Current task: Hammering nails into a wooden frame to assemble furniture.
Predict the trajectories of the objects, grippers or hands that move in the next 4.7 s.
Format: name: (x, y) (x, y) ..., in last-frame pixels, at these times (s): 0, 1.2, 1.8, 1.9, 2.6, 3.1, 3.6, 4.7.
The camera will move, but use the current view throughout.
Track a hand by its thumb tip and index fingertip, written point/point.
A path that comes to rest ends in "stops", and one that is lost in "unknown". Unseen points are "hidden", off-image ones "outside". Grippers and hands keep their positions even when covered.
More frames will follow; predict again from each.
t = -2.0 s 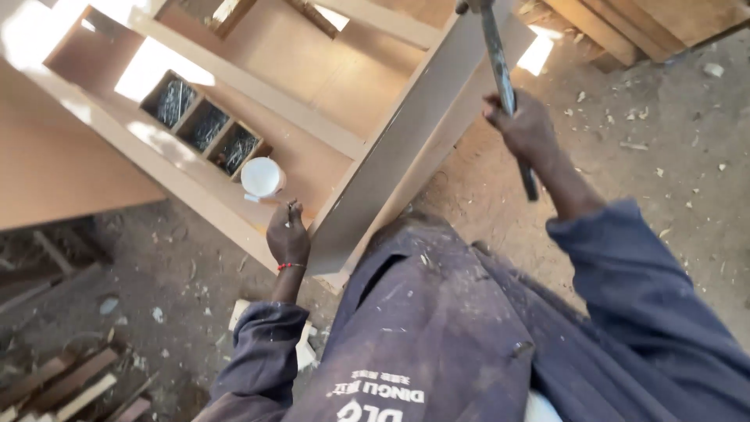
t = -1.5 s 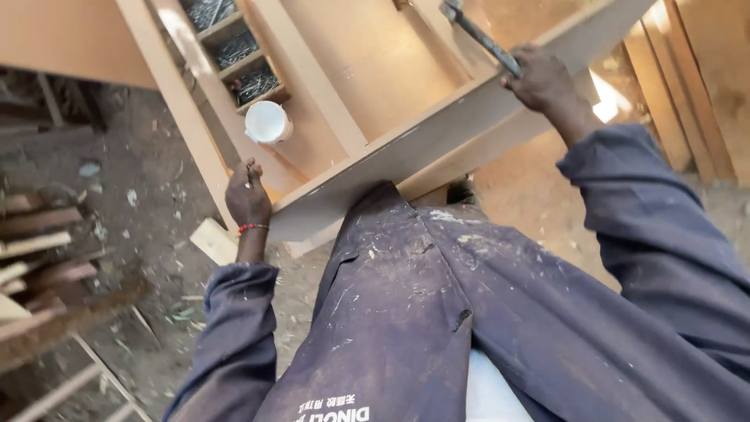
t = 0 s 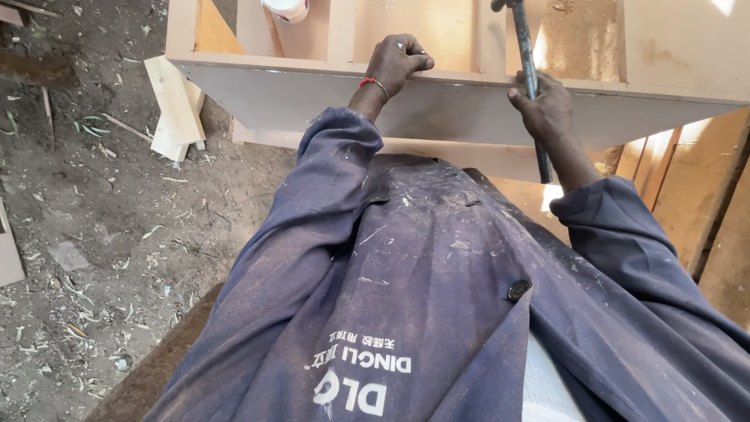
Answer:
claw hammer: (527, 68) (479, 81) (491, 104) (491, 102) (550, 47) (601, 28) (600, 35) (472, 92)
left hand: (431, 64)/(419, 64) (429, 75)/(419, 72) (421, 76)/(421, 71) (417, 83)/(422, 67) (410, 84)/(402, 80) (408, 85)/(402, 82) (408, 89)/(405, 82) (411, 89)/(409, 84)
right hand: (510, 88)/(516, 79) (496, 128)/(497, 81) (501, 145)/(507, 109) (501, 148)/(506, 112) (528, 94)/(562, 34) (550, 91)/(591, 32) (531, 112)/(571, 64) (484, 138)/(481, 104)

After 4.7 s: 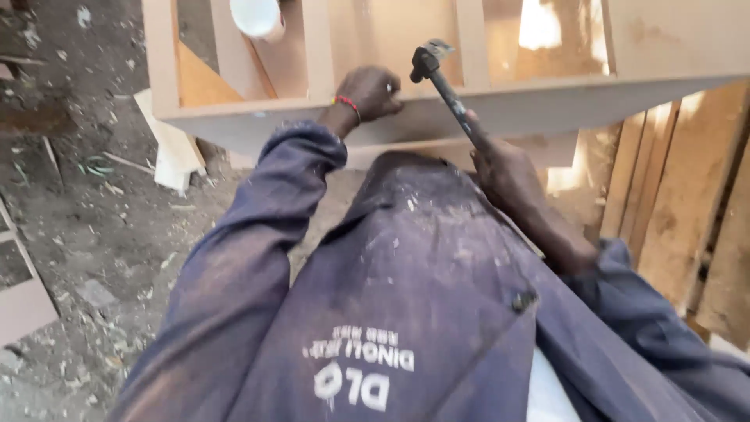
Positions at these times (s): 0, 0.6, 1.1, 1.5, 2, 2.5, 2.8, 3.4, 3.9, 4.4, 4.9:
claw hammer: (457, 108) (475, 92) (449, 41) (441, 29) (444, 33) (431, 40) (428, 35) (430, 23) (441, 30) (354, 30) (199, 76)
handful of nails: hidden hidden hidden hidden hidden hidden hidden hidden (221, 269) (198, 260) (68, 251)
left hand: (397, 104)/(394, 99) (397, 103)/(395, 97) (412, 83)/(401, 85) (410, 49)/(403, 68) (442, 27)/(439, 57) (395, 68)/(399, 84) (358, 135)/(366, 138) (293, 197)/(307, 194) (199, 255)/(212, 251) (166, 250)/(184, 248) (35, 232)/(64, 239)
right hand: (475, 152)/(468, 119) (486, 145)/(484, 103) (435, 73)/(448, 64) (426, 66)/(437, 58) (429, 63)/(439, 58) (421, 70)/(431, 60) (422, 70)/(432, 59) (431, 63)/(443, 55) (432, 55)/(443, 49) (344, 46)/(346, 43) (195, 88)/(194, 84)

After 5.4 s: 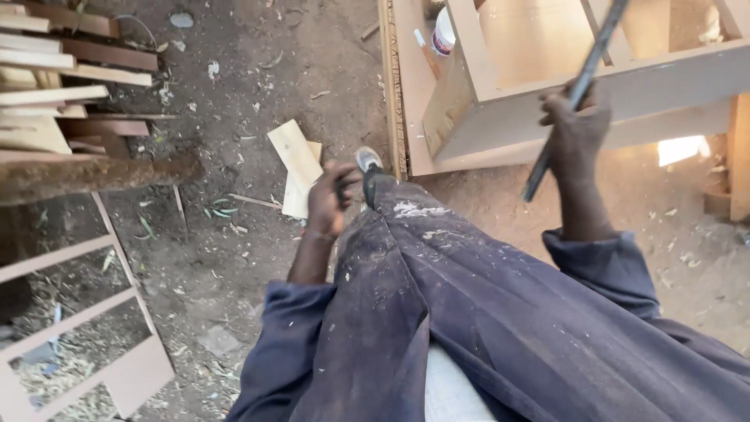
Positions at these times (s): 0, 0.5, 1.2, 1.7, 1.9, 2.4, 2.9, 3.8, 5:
claw hammer: (586, 76) (416, 17) outside (462, 31) (474, 54) (467, 96) (458, 75) (445, 98) (452, 93)
single steel nail: hidden hidden hidden (405, 10) (426, 39) (493, 74) (488, 83) (484, 88) hidden
left hand: (339, 164)/(351, 165) (401, 34)/(415, 80) outside/(387, 23) (393, 12)/(395, 13) (428, 31)/(421, 28) (491, 75)/(488, 76) (481, 81)/(481, 84) (478, 84)/(479, 90) (455, 93)/(471, 85)
right hand: (547, 99)/(560, 90) (406, 73)/(417, 66) outside (419, 17)/(432, 34) (431, 39)/(442, 58) (435, 87)/(432, 102) (422, 64)/(416, 84) (412, 99)/(399, 117) (420, 103)/(414, 121)

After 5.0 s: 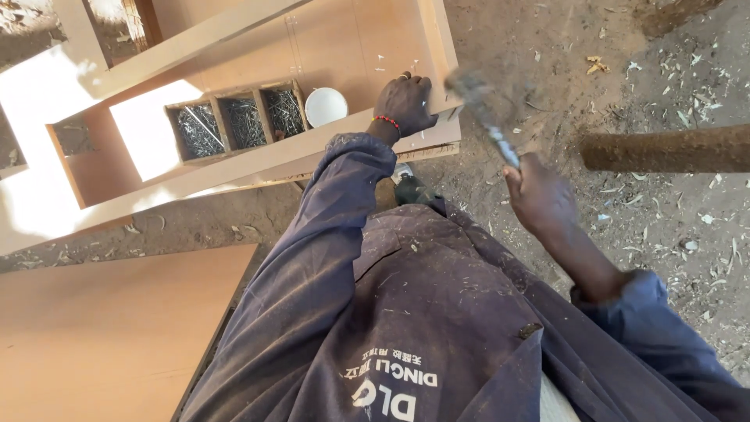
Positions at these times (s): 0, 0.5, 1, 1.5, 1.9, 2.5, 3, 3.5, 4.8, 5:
claw hammer: (492, 131) (494, 134) (502, 122) (495, 108) (494, 124) (503, 101) (510, 130) (520, 128) (470, 40) (473, 41)
left hand: (435, 114)/(424, 96) (436, 114)/(424, 94) (438, 115)/(425, 92) (439, 115)/(428, 92) (439, 116)/(428, 94) (439, 116)/(428, 95) (440, 113)/(426, 91) (440, 112)/(428, 88) (314, 124)/(341, 134) (226, 200)/(246, 202)
right hand: (514, 167)/(522, 169) (513, 161)/(525, 166) (509, 160)/(520, 166) (508, 149)/(516, 160) (502, 159)/(514, 168) (508, 151)/(515, 159) (510, 158)/(512, 161) (510, 155)/(524, 156) (470, 86)/(488, 90) (474, 83)/(488, 80)

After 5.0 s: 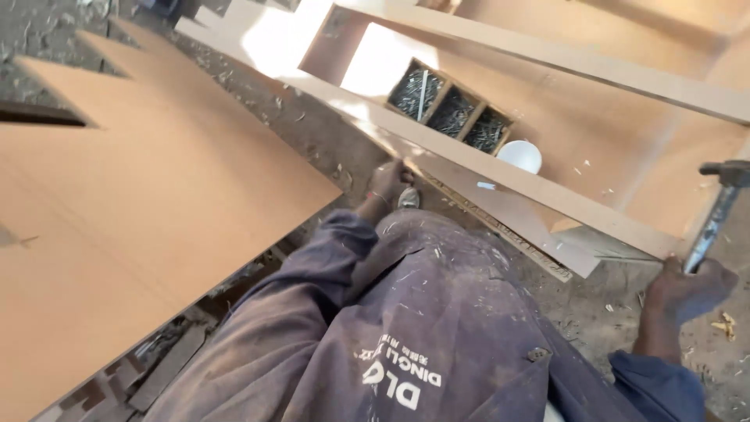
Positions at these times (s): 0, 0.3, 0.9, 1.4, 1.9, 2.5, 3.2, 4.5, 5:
claw hammer: (710, 229) (697, 205) (552, 61) (517, 26) (529, 17) (586, 4) outside (682, 260) (600, 378)
wooden furniture frame: (504, 41) (504, 41) (504, 41) (504, 41) (438, 14) outside outside outside outside
left hand: (404, 158)/(412, 171) (325, 164)/(334, 172) (313, 156)/(322, 164) (293, 99)/(311, 108) (303, 74)/(309, 89) (291, 45)/(296, 63) (289, 11)/(297, 32) (299, 27)/(297, 44) (403, 115)/(416, 134)
right hand: (674, 256)/(691, 266) (670, 240)/(686, 250) (537, 88)/(540, 86) (512, 43)/(522, 51) (518, 35)/(529, 39) (566, 26)/(579, 32) (591, 7)/(600, 11) (632, 255)/(650, 254) (562, 360)/(574, 356)

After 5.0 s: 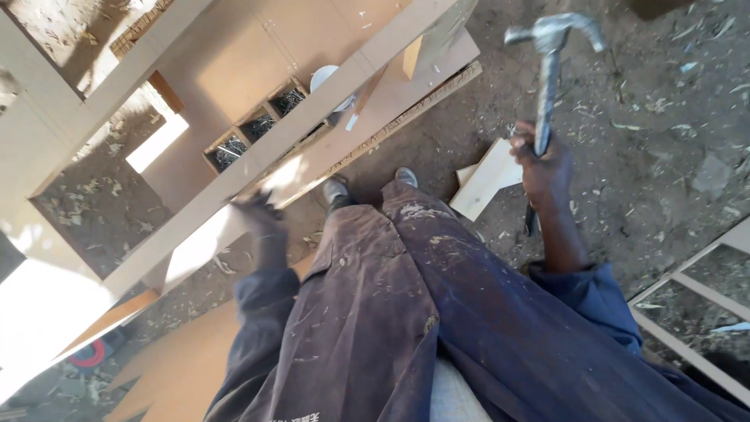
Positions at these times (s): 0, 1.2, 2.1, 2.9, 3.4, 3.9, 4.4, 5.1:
claw hammer: (545, 111) (464, 215) (468, 192) (405, 131) (360, 179) (261, 158) (264, 140) (264, 140)
short pale wooden block: (484, 179) (484, 179) (494, 167) (500, 216) (484, 188) (430, 171) (343, 187) (323, 209)
left hand: (236, 198)/(261, 190) (459, 225)/(455, 227) (459, 194)/(462, 200) (396, 93)/(395, 109) (353, 165)/(364, 177) (261, 163)/(283, 172) (324, 201)/(329, 189) (336, 217)/(322, 212)
right hand: (514, 142)/(517, 126) (470, 209)/(471, 212) (488, 177)/(493, 182) (507, 248)/(520, 249) (500, 222)/(525, 220) (453, 193)/(469, 175) (389, 198)/(393, 181) (387, 90)/(379, 86)

